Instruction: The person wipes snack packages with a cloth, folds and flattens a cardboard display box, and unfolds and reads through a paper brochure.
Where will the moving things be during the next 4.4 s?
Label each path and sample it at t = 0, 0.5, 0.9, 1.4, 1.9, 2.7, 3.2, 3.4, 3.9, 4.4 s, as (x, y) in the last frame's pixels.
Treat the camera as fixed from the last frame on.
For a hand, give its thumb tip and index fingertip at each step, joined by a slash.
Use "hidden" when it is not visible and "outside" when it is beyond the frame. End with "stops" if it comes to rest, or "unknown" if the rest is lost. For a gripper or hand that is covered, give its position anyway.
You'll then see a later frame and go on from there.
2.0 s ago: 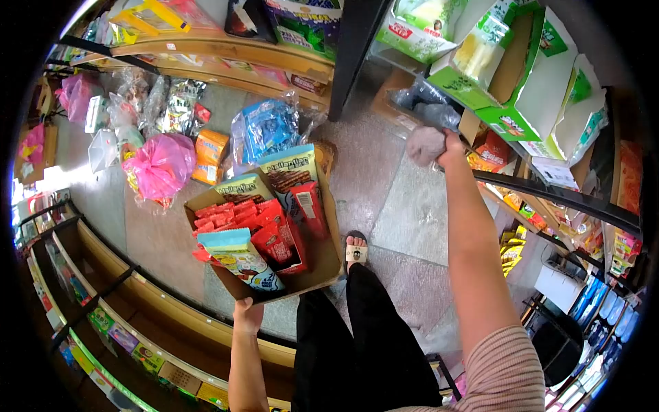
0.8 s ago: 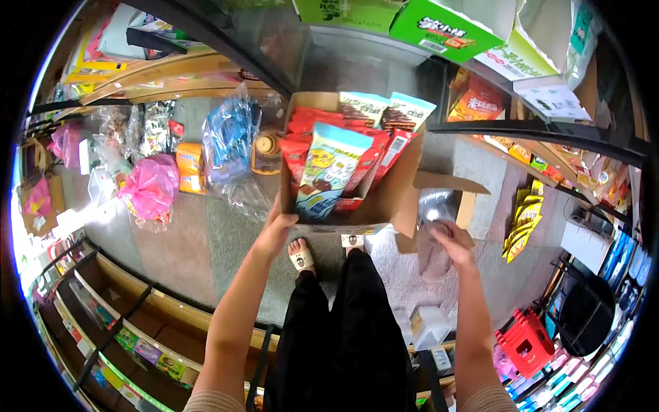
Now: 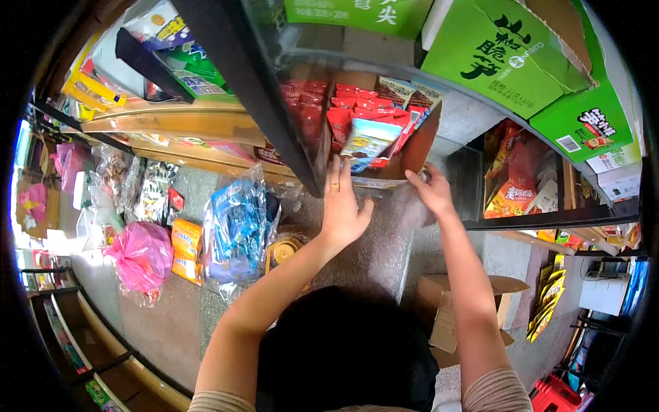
open cardboard display box: (379, 132) (384, 135) (389, 144) stops
pinkish-gray cloth: (417, 206) (471, 173) (348, 106) (345, 116) (346, 110) (441, 117) (464, 225) (439, 237) (435, 223) (407, 229)
blue and yellow wafer pack: (369, 142) (416, 176) (393, 163) (393, 163) (393, 163) (385, 186) (444, 184) (473, 193) (401, 162) (408, 168)
long red snack stick: (405, 132) (408, 168) (408, 168) (408, 168) (408, 168) (408, 168) (408, 168) (408, 168) (408, 168) (395, 182)
left hand: (365, 194)/(345, 158) (370, 172)/(355, 159) (374, 177)/(363, 152) (378, 179)/(365, 159) (379, 176)/(362, 157) (378, 182)/(359, 155) (399, 180)/(383, 164) (418, 190)/(408, 176) (347, 159)/(346, 143) (353, 155)/(356, 146)
right hand: (413, 176)/(424, 166) (480, 166)/(496, 155) (370, 134)/(349, 106) (369, 124)/(351, 100) (388, 134)/(359, 123) (449, 85)/(458, 69) (481, 215)/(483, 205) (449, 226)/(454, 219) (434, 219)/(447, 192) (403, 214)/(405, 183)

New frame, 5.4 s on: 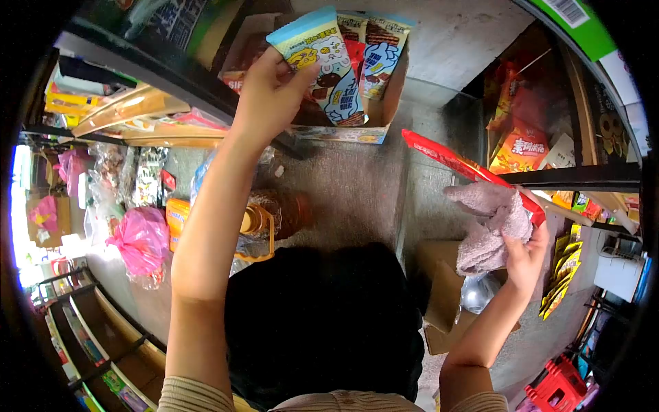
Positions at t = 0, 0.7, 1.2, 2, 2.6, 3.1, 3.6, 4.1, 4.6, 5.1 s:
pinkish-gray cloth: (490, 225) (338, 153) (411, 197) (423, 194) (390, 241) (335, 181) (420, 304) (435, 222) (458, 217) (424, 239)
blue and yellow wafer pack: (324, 67) (188, 97) (356, 196) (378, 175) (345, 187) (300, 137) (409, 250) (397, 230) (436, 187) (435, 194)
long red snack stick: (468, 173) (350, 119) (278, 98) stops
left hand: (319, 66)/(313, 50) (194, 120)/(179, 90) (326, 139)/(337, 122) (341, 202)/(350, 195) (321, 169)/(357, 167) (286, 160)/(325, 148) (397, 284)/(434, 253) (400, 286)/(430, 283) (381, 235)/(369, 197) (371, 230)/(374, 196)
right hand: (502, 230)/(518, 192) (342, 139)/(330, 87) (418, 191)/(386, 152) (398, 192)/(394, 158) (362, 216)/(366, 189) (338, 241)/(324, 207) (456, 224)/(412, 220) (438, 269)/(413, 210) (437, 214)/(437, 182) (419, 225)/(433, 185)

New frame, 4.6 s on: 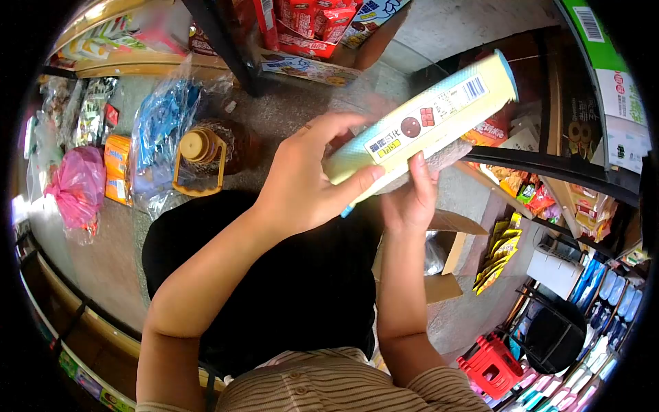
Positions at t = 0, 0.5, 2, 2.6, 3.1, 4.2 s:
pinkish-gray cloth: (438, 163) (402, 178) (378, 181) (377, 183) (412, 167) (503, 163)
blue and yellow wafer pack: (422, 129) (423, 132) (407, 133) (412, 133) (425, 113) (411, 131)
left hand: (364, 164)/(353, 124) (356, 157)/(365, 120) (339, 133)/(337, 131) (337, 133)/(335, 131) (360, 152)/(363, 100) (229, 35)/(252, 42)
right hand: (419, 155)/(419, 127) (405, 159)/(417, 127) (381, 160)/(408, 120) (380, 161)/(409, 117) (371, 152)/(401, 125) (505, 162)/(501, 140)

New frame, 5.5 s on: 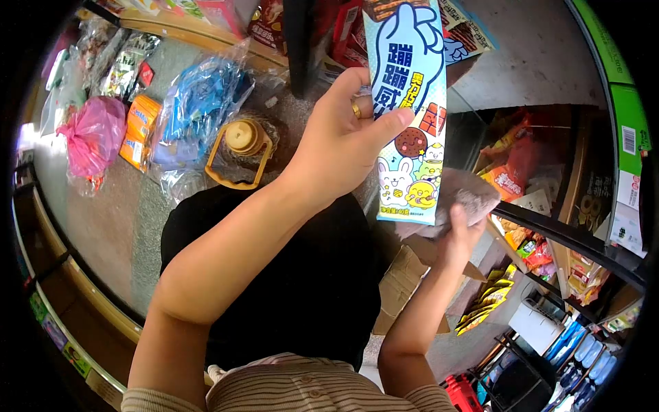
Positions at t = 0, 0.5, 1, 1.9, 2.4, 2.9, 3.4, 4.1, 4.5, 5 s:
pinkish-gray cloth: (458, 201) (437, 136) stops
blue and yellow wafer pack: (409, 108) (403, 117) (401, 116) (397, 71) (336, 96) (270, 132) (212, 171) (245, 130) (292, 129) (278, 122)
blue and yellow wafer pack: (465, 41) (465, 41) (484, 39) (457, 115) (335, 120) (367, 154) (223, 190) (234, 207) (267, 199) (270, 195)
blue and yellow wafer pack: (448, 12) (448, 12) (448, 12) (448, 12) (478, 39) (398, 177) (193, 195) (186, 208) (226, 193) (230, 193)
long red snack stick: (345, 28) (345, 28) (345, 28) (345, 28) (345, 28) (345, 28) (345, 28) (435, 123) (343, 191) (358, 204)
left hand: (408, 111)/(397, 84) (403, 129)/(397, 87) (403, 128)/(390, 74) (397, 157)/(384, 122) (346, 122)/(325, 64) (377, 211)/(357, 186) (210, 222)/(204, 197) (200, 233)/(152, 153) (262, 216)/(267, 216) (256, 200)/(260, 200)
right hand: (455, 205)/(470, 183) (474, 82)/(503, 77) (456, 41)/(476, 40) (489, 76)/(473, 64) (529, 66)/(537, 60) (473, 120)/(466, 117) (368, 79)/(371, 78) (463, 117)/(467, 113) (363, 183)/(377, 170) (360, 215)/(391, 194)

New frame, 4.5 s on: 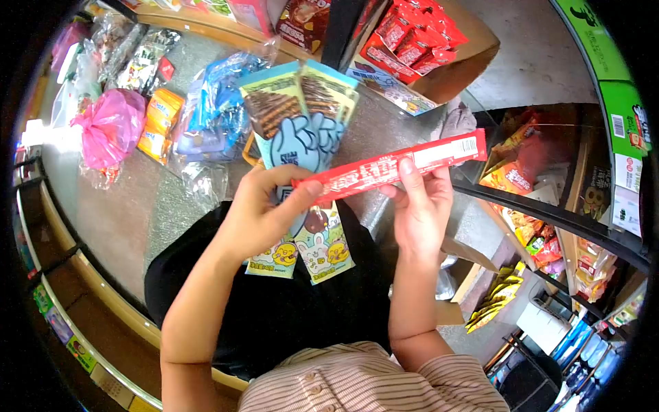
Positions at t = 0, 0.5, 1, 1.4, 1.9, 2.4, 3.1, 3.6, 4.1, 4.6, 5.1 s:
blue and yellow wafer pack: (348, 113) (333, 107) (323, 109) (316, 108) (323, 105) (322, 100) (319, 100) (318, 100) (306, 100) (290, 90) (274, 81)
blue and yellow wafer pack: (324, 173) (324, 172) (315, 169) (311, 177) (315, 169) (314, 159) (313, 157) (310, 159) (300, 162) (288, 153) (284, 158)
blue and yellow wafer pack: (278, 170) (282, 173) (271, 174) (268, 181) (278, 177) (276, 169) (275, 167) (274, 168) (263, 174) (241, 155) (240, 163)
long red snack stick: (391, 168) (406, 179) (396, 177) (392, 179) (400, 179) (398, 171) (395, 168) (393, 170) (384, 171) (444, 141) (463, 35)
left hand: (320, 189)/(320, 192) (312, 175)/(312, 178) (308, 172)/(308, 176) (303, 174)/(304, 182) (307, 171)/(310, 179) (308, 168)/(309, 172) (309, 167)/(310, 172) (305, 168)/(305, 174) (298, 169)/(300, 176) (282, 164)/(278, 160) (280, 163)/(278, 161)
right hand: (407, 162)/(417, 153) (408, 187)/(432, 170) (400, 182)/(426, 167) (398, 189)/(425, 170) (399, 190)/(428, 172) unknown

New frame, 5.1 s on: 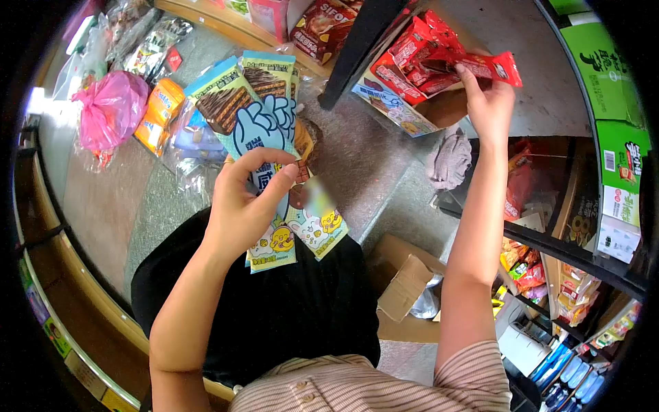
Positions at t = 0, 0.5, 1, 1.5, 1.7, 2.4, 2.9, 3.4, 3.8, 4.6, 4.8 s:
open cardboard display box: (424, 74) (424, 74) (424, 74) (424, 74) (424, 74) (453, 129) (111, 83) (71, 135) (93, 106) (98, 179) (84, 152)
pinkish-gray cloth: (449, 159) (449, 159) (449, 159) (449, 159) (449, 159) (449, 159) (449, 159) (449, 159) (449, 159) (435, 143) (425, 150)
blue and yellow wafer pack: (293, 165) (295, 165) (295, 165) (267, 134) (349, 163) (457, 211) (213, 248) (144, 202) (150, 182) (110, 205) (111, 184)
blue and yellow wafer pack: (250, 165) (249, 163) (249, 163) (217, 162) (295, 170) (437, 224) (220, 295) (131, 252) (125, 233) (103, 238) (103, 224)
red tray of snack sticks: (415, 62) (415, 62) (421, 62) (447, 58) (501, 113) (494, 254) (449, 122) (401, 74) (407, 75) (408, 81) (408, 81)
long red snack stick: (474, 66) (436, 48) hidden hidden hidden hidden hidden hidden hidden hidden hidden
left hand: (289, 170)/(286, 167) (289, 176)/(289, 172) (283, 184)/(284, 158) (268, 199)/(242, 145) (328, 214)/(330, 163) (417, 229)/(424, 206) (183, 316)/(166, 274) (131, 282)/(117, 248) (136, 253)/(126, 220) (108, 249)/(97, 223) (108, 231)/(97, 204)
right hand: (459, 68)/(465, 59) (442, 49)/(454, 47) (426, 97)/(442, 93) (451, 90)/(445, 82) (501, 144)/(494, 131) (484, 280)/(481, 270) (449, 155)/(445, 146) (413, 103)/(418, 94) (408, 105)/(423, 101) (443, 156)/(451, 138) (441, 167)/(438, 152)

